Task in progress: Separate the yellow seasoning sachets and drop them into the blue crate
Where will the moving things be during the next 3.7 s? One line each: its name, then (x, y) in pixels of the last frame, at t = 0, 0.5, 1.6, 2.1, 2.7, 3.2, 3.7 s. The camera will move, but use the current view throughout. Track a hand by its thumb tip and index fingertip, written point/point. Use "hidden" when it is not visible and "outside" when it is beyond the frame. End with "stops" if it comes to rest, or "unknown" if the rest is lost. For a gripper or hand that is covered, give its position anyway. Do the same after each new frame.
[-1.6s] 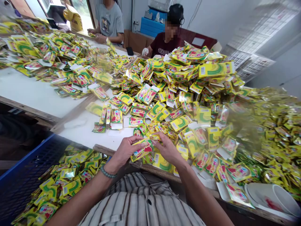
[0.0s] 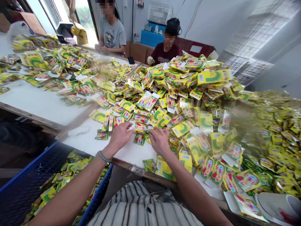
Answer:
yellow watermelon-print packet: (140, 127) (140, 127) hidden hidden (165, 139) (159, 140) (162, 148)
small green sachet: hidden hidden (154, 134) (183, 126) (185, 126) (172, 128) (164, 132)
left hand: (133, 128)/(133, 126) (152, 134)/(148, 137) (150, 134)/(148, 131) (164, 125)/(158, 122) (150, 138)/(155, 137) (153, 137)/(147, 130) (156, 146)/(155, 138)
right hand: (151, 135)/(148, 132) (168, 140)/(169, 137) (156, 133)/(154, 132) (180, 125)/(182, 123) (184, 125)/(184, 123) (173, 128)/(173, 125) (163, 134)/(162, 130)

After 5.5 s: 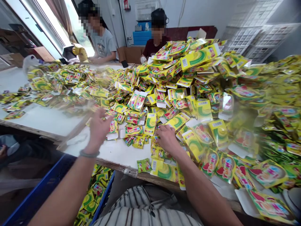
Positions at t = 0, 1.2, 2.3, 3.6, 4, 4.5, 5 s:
yellow watermelon-print packet: (133, 130) (133, 130) (135, 124) (143, 143) stops
small yellow sachet: hidden (149, 134) (154, 127) (153, 129) (154, 129) (157, 128) (153, 133)
left hand: (112, 113)/(107, 109) (145, 136)/(142, 134) (131, 119)/(131, 121) (147, 142)/(147, 135) (147, 140)/(147, 133) (147, 141)/(146, 133) (150, 142)/(148, 133)
right hand: (157, 140)/(157, 136) (148, 132)/(148, 132) (154, 126)/(155, 122) (154, 128)/(155, 123) (157, 127)/(155, 125) (159, 126)/(156, 124) (154, 128)/(154, 128)

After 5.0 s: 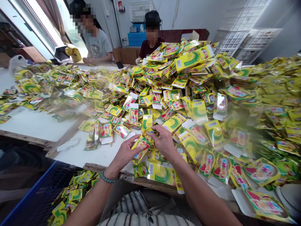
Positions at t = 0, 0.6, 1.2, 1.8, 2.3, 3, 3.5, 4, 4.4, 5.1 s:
yellow watermelon-print packet: (141, 148) (135, 152) (135, 151) (136, 151) (151, 153) (172, 158) (128, 142) (125, 145) (127, 141) (134, 157)
small green sachet: hidden hidden hidden hidden hidden hidden hidden (150, 134) (156, 134) (146, 146)
left hand: (146, 146)/(144, 136) (141, 147)/(142, 139) stops
right hand: (149, 131)/(149, 130) (144, 138)/(145, 135) (143, 137)/(145, 136) (140, 143)/(139, 148) (147, 123)/(147, 123) (173, 164)/(176, 149) (165, 155)/(157, 150) (147, 131)/(150, 132) (154, 132)/(155, 133) (143, 140)/(145, 141)

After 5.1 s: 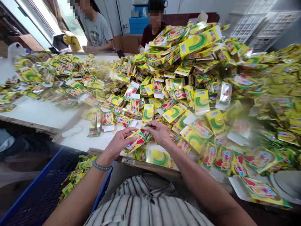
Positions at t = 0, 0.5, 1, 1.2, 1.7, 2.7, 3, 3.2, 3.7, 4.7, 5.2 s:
yellow watermelon-print packet: (135, 142) (129, 144) (124, 140) (128, 141) (132, 142) (116, 111) hidden hidden hidden hidden hidden
small green sachet: (146, 132) (140, 132) (132, 128) (136, 130) hidden hidden hidden hidden hidden hidden hidden
left hand: (139, 136)/(139, 130) (133, 138)/(132, 130) (127, 135)/(125, 129) (132, 136)/(132, 130) (137, 136)/(138, 130) (119, 107)/(117, 107) (112, 101)/(109, 100) (133, 128)/(132, 130) (144, 130)/(140, 132) (96, 131)/(88, 132) (95, 127)/(93, 129)
right hand: (143, 127)/(145, 128) (140, 128)/(140, 127) (145, 129)/(148, 131) (145, 126)/(145, 128) (145, 131)/(146, 119) (151, 122)/(152, 118) (145, 127)/(148, 122) (147, 136)/(146, 126) (142, 133)/(145, 130) (145, 128)/(147, 128) (144, 128)/(147, 128)

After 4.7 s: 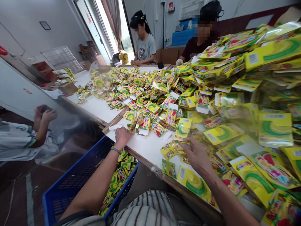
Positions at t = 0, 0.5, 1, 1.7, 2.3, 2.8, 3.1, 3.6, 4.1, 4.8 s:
yellow watermelon-print packet: hidden hidden hidden (171, 124) (177, 123) (183, 122) (177, 141) (175, 150) (173, 152) (170, 156)
small yellow-green sachet: hidden hidden hidden (181, 143) (210, 136) (216, 136) (198, 139) (189, 141) hidden hidden
left hand: (131, 131)/(125, 131) (130, 128)/(129, 129) (133, 124)/(130, 124) (183, 148)/(177, 142) (176, 127)/(190, 122) (177, 124)/(182, 123) (178, 147)/(176, 133) (178, 144)/(173, 145) (182, 151)/(177, 141) (181, 151)/(174, 147)
right hand: (181, 142)/(182, 142) (181, 142)/(182, 143) (182, 142)/(185, 141) (182, 141)/(186, 139) (206, 132)/(205, 133) (211, 131)/(207, 130) (194, 137)/(193, 133) (187, 142)/(187, 140) (187, 140)/(186, 135) (187, 144)/(187, 139)

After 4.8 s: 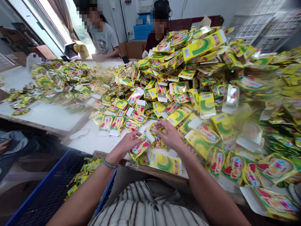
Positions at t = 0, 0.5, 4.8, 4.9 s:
white plastic cup: hidden hidden (90, 126) (43, 141)
right hand: (153, 132)/(153, 128) (154, 138)/(155, 135) (65, 146)/(82, 120) (34, 159)/(50, 130)

